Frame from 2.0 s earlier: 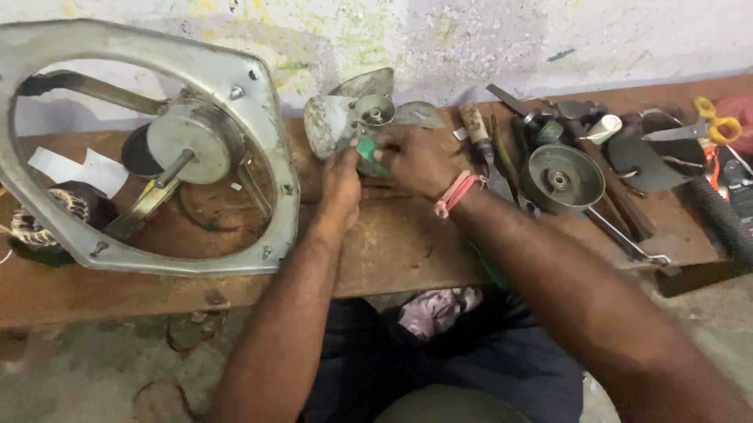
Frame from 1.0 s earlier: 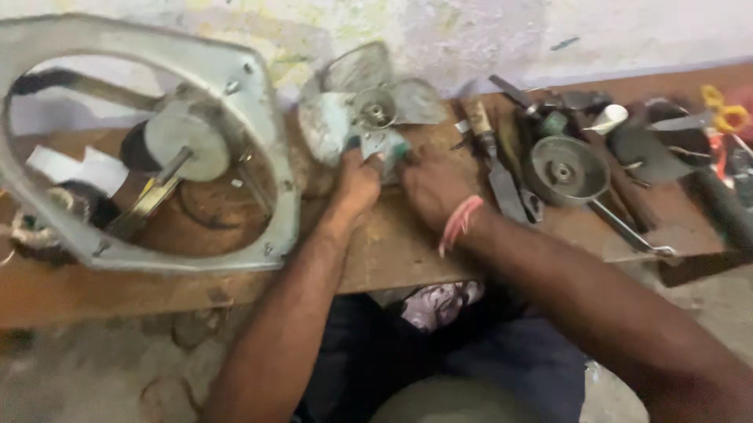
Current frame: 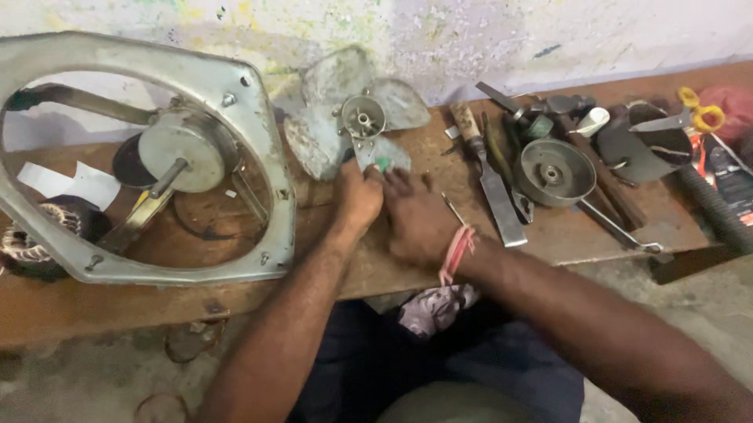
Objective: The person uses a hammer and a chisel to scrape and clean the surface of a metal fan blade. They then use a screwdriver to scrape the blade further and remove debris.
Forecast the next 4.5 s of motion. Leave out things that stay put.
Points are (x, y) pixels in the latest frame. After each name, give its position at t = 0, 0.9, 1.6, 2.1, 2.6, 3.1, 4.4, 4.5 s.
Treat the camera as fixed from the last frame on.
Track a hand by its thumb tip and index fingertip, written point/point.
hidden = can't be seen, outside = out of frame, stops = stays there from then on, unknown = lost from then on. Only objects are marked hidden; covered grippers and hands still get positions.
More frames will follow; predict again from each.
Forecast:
green and brown sandpaper piece: (384, 166) (385, 143) (383, 148) (385, 139) (380, 158) (383, 165) (383, 138) (384, 141)

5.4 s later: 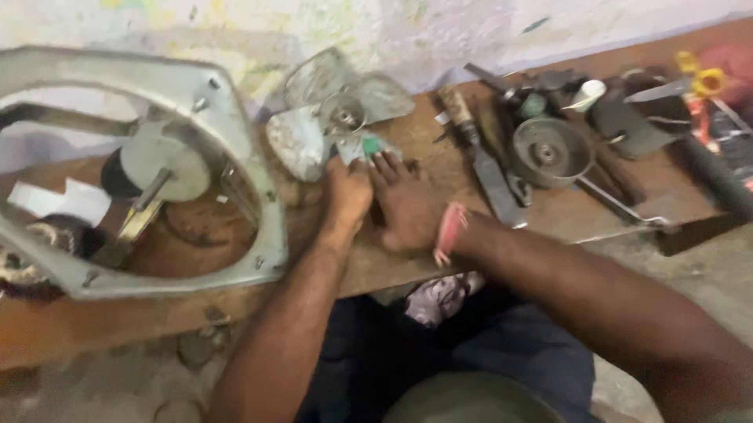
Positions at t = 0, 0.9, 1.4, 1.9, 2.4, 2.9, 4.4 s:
green and brown sandpaper piece: (371, 147) (382, 151) (392, 129) (388, 130) (426, 120) (377, 143) (368, 158)
left hand: (361, 159)/(364, 154) (358, 164)/(360, 157) (358, 159)/(358, 153) (360, 157)/(357, 149) (360, 158)/(358, 144) (359, 160)/(357, 147) (376, 185)/(380, 175)
right hand: (382, 222)/(370, 153) (376, 218)/(384, 154) (375, 204)/(390, 147) (396, 183)/(391, 155) (440, 117)/(436, 111) (377, 160)/(375, 146) (376, 165)/(374, 160)

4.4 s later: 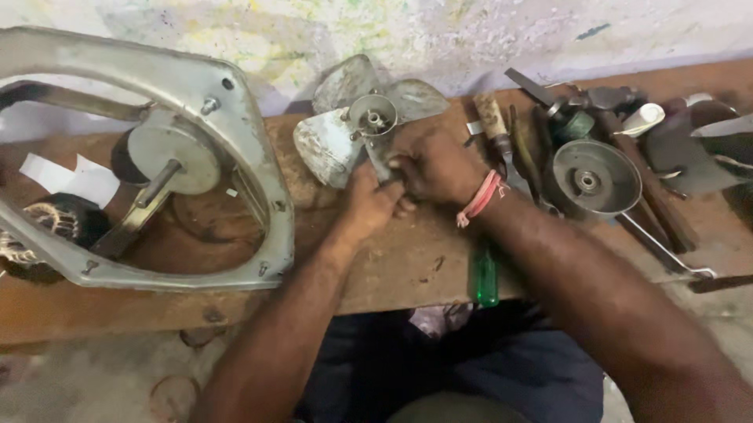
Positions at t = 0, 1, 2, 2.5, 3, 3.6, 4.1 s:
green and brown sandpaper piece: (394, 156) (416, 138) (416, 143) (404, 159) (408, 150) (416, 143) (401, 157)
left hand: (399, 183)/(405, 173) (402, 181)/(405, 165) (399, 186)/(403, 158) (402, 183)/(405, 152) (403, 188)/(406, 157) (399, 190)/(404, 164) (400, 190)/(405, 170)
right hand: (402, 164)/(400, 159) (413, 174)/(408, 163) (414, 173)/(412, 163) (411, 171)/(409, 163) (411, 174)/(404, 159) (405, 164)/(405, 161) (405, 180)/(400, 164)

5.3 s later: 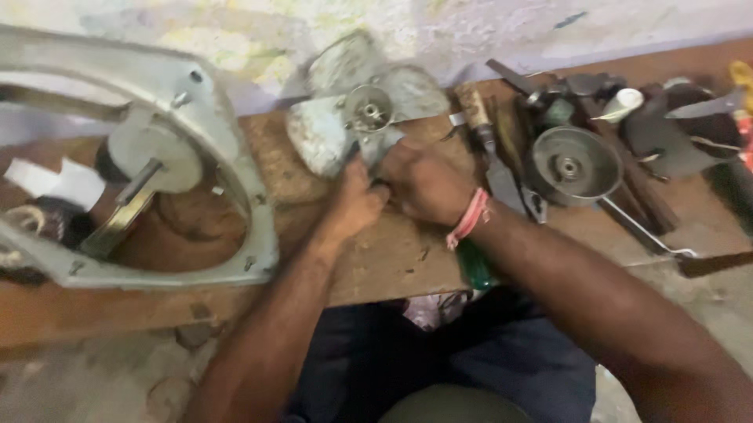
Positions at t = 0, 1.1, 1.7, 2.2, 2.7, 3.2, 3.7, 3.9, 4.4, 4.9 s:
green and brown sandpaper piece: (384, 162) (406, 133) (390, 147) (390, 146) (409, 127) (395, 150) (397, 141) (401, 137) (379, 155) (411, 131)
left hand: (387, 180)/(389, 143) (388, 185)/(391, 160) (386, 184)/(390, 159) (386, 178)/(390, 153) (387, 180)/(390, 151) (384, 178)/(385, 141) (390, 184)/(396, 150) (387, 182)/(392, 156) (388, 180)/(393, 145) (386, 184)/(392, 160)
right hand: (406, 179)/(395, 167) (402, 164)/(396, 152) (390, 173)/(386, 155) (400, 167)/(391, 150) (404, 175)/(404, 160) (403, 175)/(398, 165) (406, 166)/(396, 152) (402, 175)/(400, 160) (397, 164)/(394, 154) (398, 170)/(390, 154)

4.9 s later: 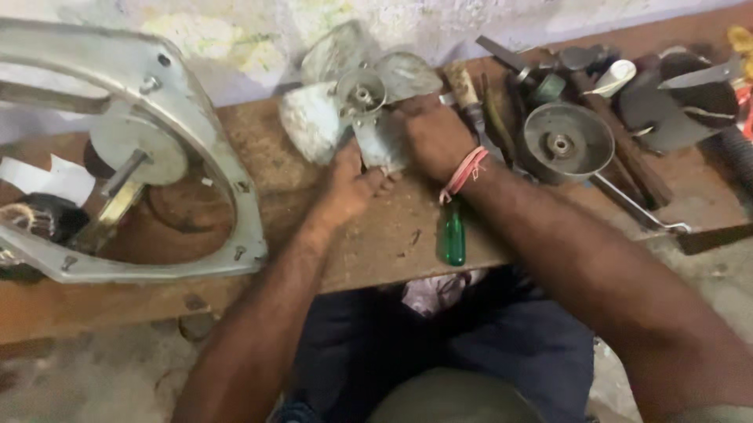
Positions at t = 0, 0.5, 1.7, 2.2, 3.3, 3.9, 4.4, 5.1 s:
four-bladed metal fan impeller: (360, 95) (360, 94) (379, 72) (370, 73) (377, 68) (342, 91) (338, 100) (360, 79)
green and brown sandpaper piece: (402, 115) (369, 145) (464, 132) (443, 132) (450, 119) (443, 110) (407, 119) (393, 128)
left hand: (380, 170)/(386, 146) (378, 169)/(375, 121) (375, 160)/(380, 131) (373, 115)/(342, 108) (322, 118)/(336, 117) (348, 154)/(352, 145) (301, 156)/(263, 121) (377, 125)/(380, 117)
right hand: (391, 155)/(382, 139) (386, 153)/(374, 142) (442, 68)/(431, 81) (440, 67)/(429, 69) (450, 54)/(441, 66) (435, 71)/(438, 70) (406, 123)/(400, 116) (402, 134)/(388, 126)

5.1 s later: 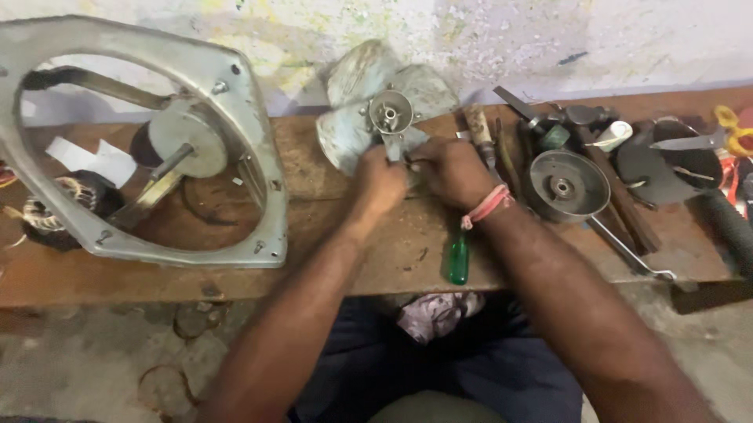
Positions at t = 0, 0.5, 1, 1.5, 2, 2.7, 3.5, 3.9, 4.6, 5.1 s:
left hand: (398, 156)/(401, 149) (402, 174)/(404, 165) (404, 174)/(408, 161) (406, 184)/(415, 164) (406, 189)/(416, 166) (407, 186)/(414, 164) (405, 184)/(408, 165) (402, 187)/(405, 169) (400, 186)/(403, 170) (401, 182)/(405, 161)
right hand: (422, 167)/(410, 158) (415, 159)/(420, 156) (415, 164)/(412, 159) (416, 180)/(412, 171) (425, 177)/(421, 164) (415, 171)/(421, 165) (415, 170)/(413, 167) (414, 169)/(423, 168) (415, 160)/(417, 157) (412, 168)/(413, 166)

